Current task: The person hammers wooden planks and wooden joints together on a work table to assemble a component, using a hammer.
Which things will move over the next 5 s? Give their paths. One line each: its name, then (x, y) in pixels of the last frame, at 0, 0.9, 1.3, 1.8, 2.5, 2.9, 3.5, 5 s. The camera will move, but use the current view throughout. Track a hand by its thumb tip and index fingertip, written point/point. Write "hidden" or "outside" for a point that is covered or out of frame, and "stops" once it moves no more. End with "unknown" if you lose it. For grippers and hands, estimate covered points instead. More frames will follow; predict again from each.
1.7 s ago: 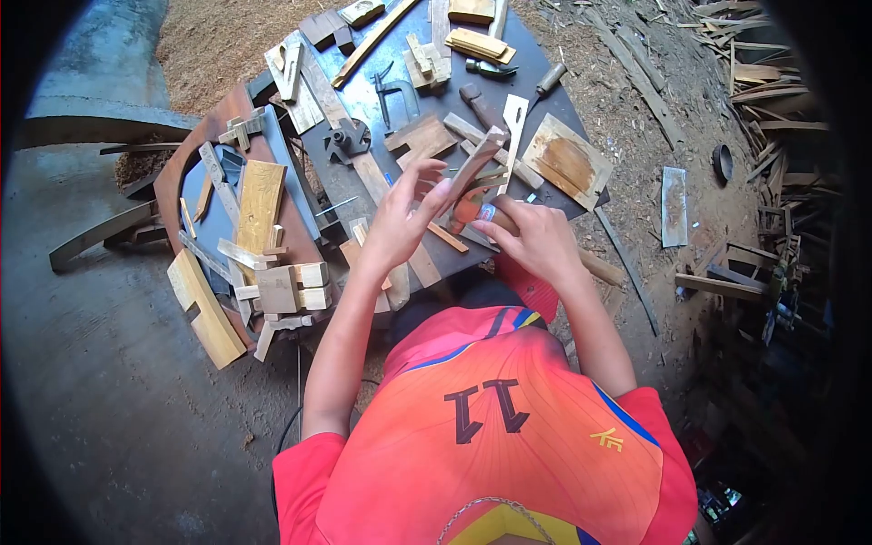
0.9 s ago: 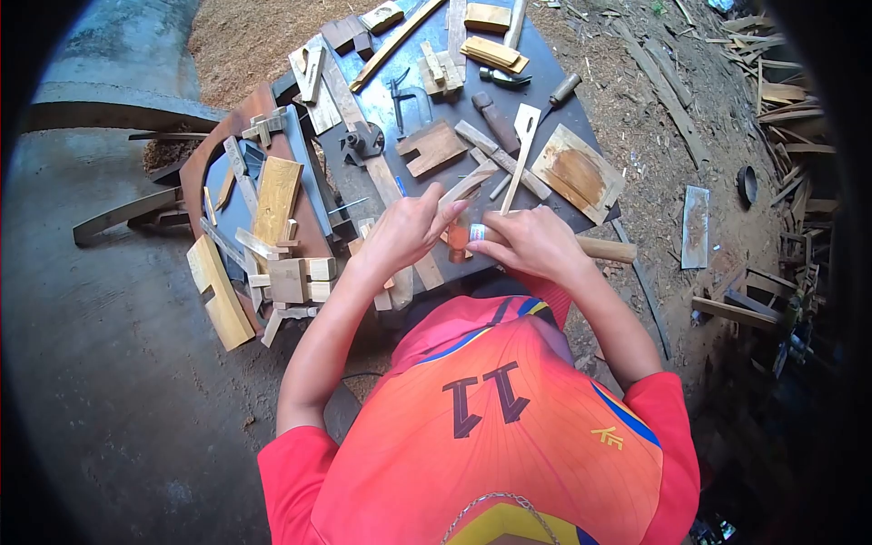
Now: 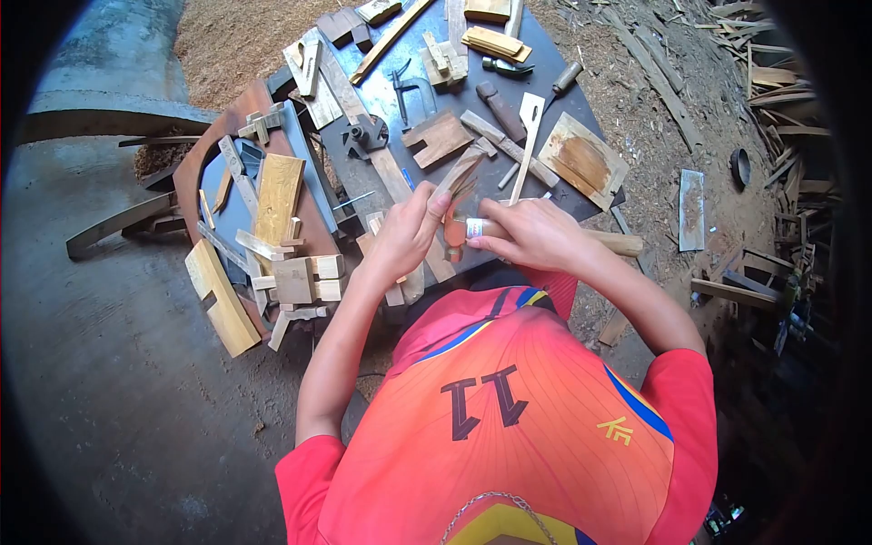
claw hammer with light wooden handle: (534, 237) (493, 219) (482, 232) (485, 239) (486, 233) (490, 243) (498, 271) (536, 270)
short flat grey-brown wood piece: (452, 184) (433, 210) (446, 230) (453, 239) (440, 231) (437, 234) (439, 248) (451, 258)
left hand: (446, 195)/(439, 205) (433, 222)/(427, 219) (452, 212)/(446, 222) (453, 223)/(450, 231) (437, 213)/(441, 233) (435, 238)/(436, 234) (433, 257)/(438, 244) (441, 255)/(470, 268)
right hand: (478, 246)/(493, 218) (456, 231)/(463, 225) (448, 250)/(469, 240) (453, 265)/(466, 260) (452, 227)/(461, 247) (449, 258)/(474, 226) (454, 281)/(480, 246) (479, 308)/(505, 275)

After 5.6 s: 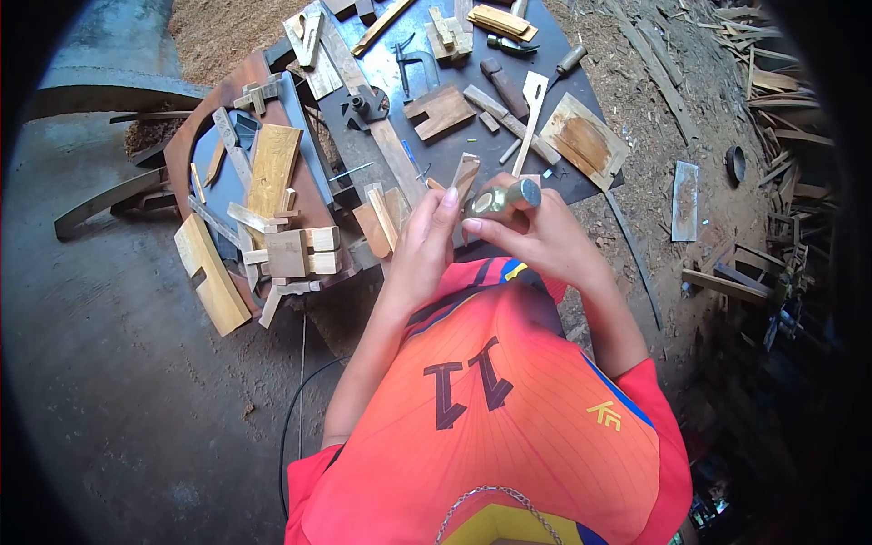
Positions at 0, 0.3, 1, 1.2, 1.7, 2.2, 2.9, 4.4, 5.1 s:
claw hammer with light wooden handle: (512, 210) (524, 210) (514, 207) (517, 188) (499, 202) (510, 220) (624, 312) (511, 166) (502, 156)
short flat grey-brown wood piece: (461, 195) (453, 227) (420, 217) (430, 204) (460, 207) (467, 224) (325, 228) (414, 147) (425, 152)
left hand: (448, 193)/(460, 216) (448, 195)/(467, 204) (408, 189)/(432, 193) (422, 186)/(438, 187) (455, 198)/(460, 213) (466, 225)/(463, 205) (316, 235)/(333, 210) (396, 134)/(405, 136) (141, 390)/(149, 392)
right hand: (473, 228)/(494, 210) (479, 221)/(499, 220) (475, 212)/(488, 197) (474, 184)/(498, 166) (470, 219)/(484, 197) (494, 193)/(501, 239) (538, 280)/(575, 318) (446, 148)/(445, 131) (439, 149)/(445, 159)

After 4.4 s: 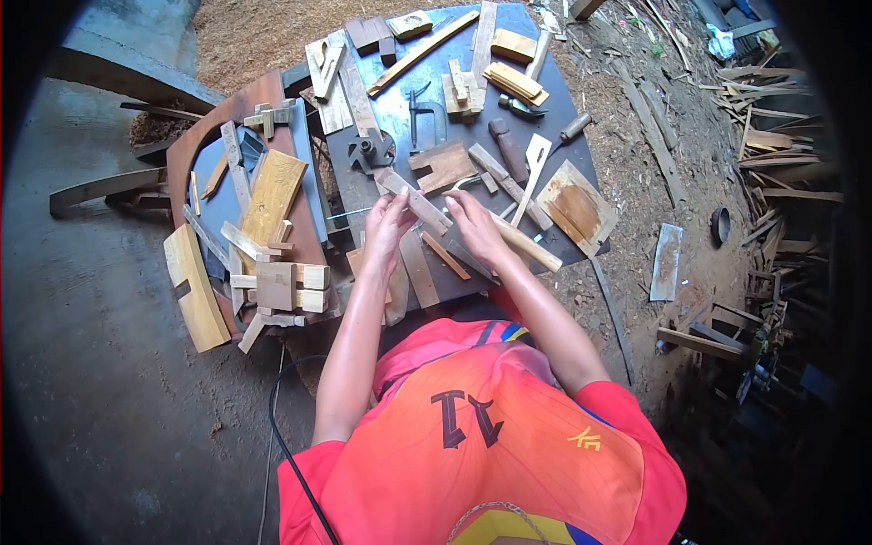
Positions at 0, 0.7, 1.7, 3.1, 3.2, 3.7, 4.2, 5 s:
claw hammer with light wooden handle: (504, 229) (491, 215) stops
wooden joint assembly with protruding slats: (275, 285) (275, 285) (275, 285) (203, 303) (196, 302) (241, 247) (249, 237) (260, 231)
wide notched yellow board: (196, 289) (196, 289) (196, 289) (196, 289) (196, 289) (202, 289) (181, 305) (196, 302)
left hand: (403, 190)/(410, 192) (113, 391)/(121, 395) (304, 336)/(313, 328) (226, 362)/(227, 355) (219, 360)/(224, 356) (197, 333)/(206, 344) (190, 340)/(176, 339) (217, 340)/(202, 340)
right hand: (448, 209)/(448, 191) (445, 214)/(448, 224) (295, 289)/(296, 271) (210, 325)/(185, 281) (201, 322)/(180, 279) (243, 275)/(225, 229) (252, 263)/(230, 221) (269, 260)/(244, 218)

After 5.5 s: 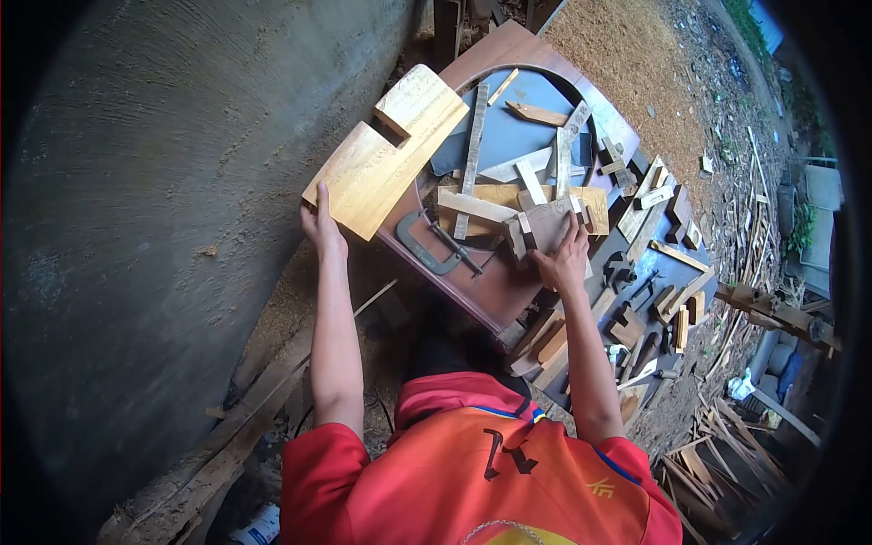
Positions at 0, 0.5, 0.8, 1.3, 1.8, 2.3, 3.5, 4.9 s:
wooden joint assembly with protruding slats: (549, 225) (533, 221) (408, 169) (374, 162) stops
yellow plank with pen drawings: (523, 210) (523, 210) (523, 210) (523, 210) (521, 211) (559, 223) (642, 332) (607, 349)
left hand: (319, 184)/(315, 183) (329, 194)/(325, 198) (316, 208)/(325, 210) (334, 219)/(339, 221) (352, 233)/(347, 233) (390, 248)/(372, 244) (654, 363)/(648, 352) (653, 342)/(667, 341)
right hand: (535, 253)/(576, 212) (521, 249)/(568, 208) (413, 207)/(441, 146) (423, 176)/(449, 139) (566, 239)/(555, 183) (605, 258)/(599, 203) (650, 421)/(700, 396) (666, 449)/(700, 433)

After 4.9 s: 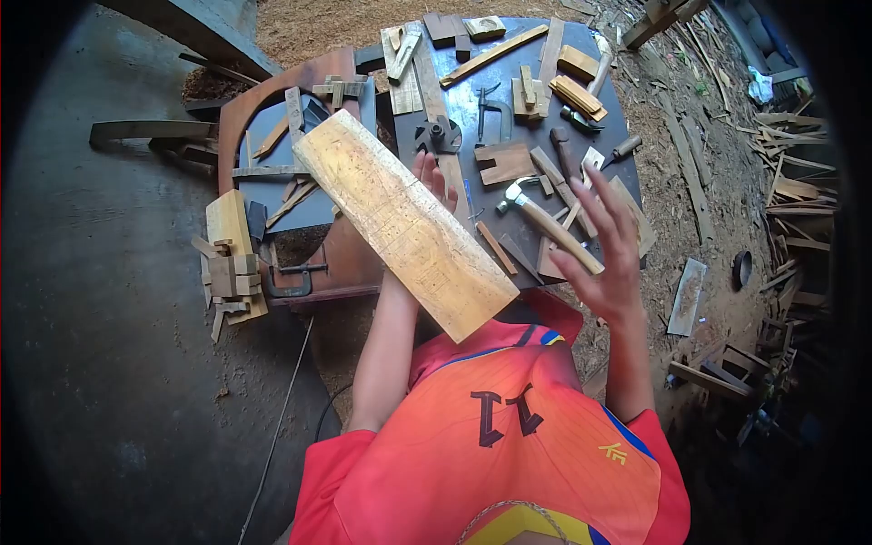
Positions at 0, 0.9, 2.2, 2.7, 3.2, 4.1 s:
yellow plank with pen drawings: (406, 225) (358, 284) (340, 272) stops
long narrow grey wood strip: (272, 172) (272, 172) (298, 175) (307, 204) outside hidden
left hand: (383, 184)/(422, 156) (331, 267)/(338, 282) (308, 230)/(306, 226) (210, 198)/(227, 185) (289, 260)/(294, 255) (291, 294)/(299, 288)
right hand: (549, 258)/(577, 183) (331, 221)/(344, 219) (376, 191)/(367, 218) (426, 221)/(421, 236) outside (258, 149)/(253, 142)

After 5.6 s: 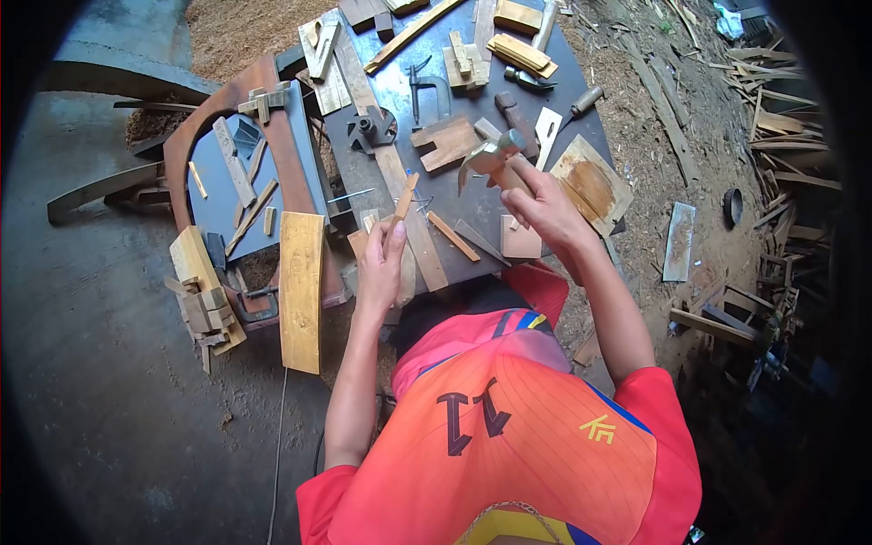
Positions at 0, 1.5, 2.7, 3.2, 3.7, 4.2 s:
claw hammer with light wooden handle: (525, 191) (563, 238) (555, 179) (544, 217) (520, 234) (534, 204)
pointed orange-brown wooden stick: (402, 204) (452, 242) (414, 213) (438, 197) (436, 176) (432, 200)
left hand: (400, 225)/(398, 240) (445, 276)/(424, 255) (416, 249)/(394, 247) (429, 213)/(425, 251) (430, 201)/(452, 233) (431, 219)/(416, 237)
right hand: (501, 194)/(501, 187) (548, 253)/(544, 227) (510, 202)/(506, 192) (500, 210)/(520, 222) (518, 185)/(503, 227) (499, 214)/(535, 226)

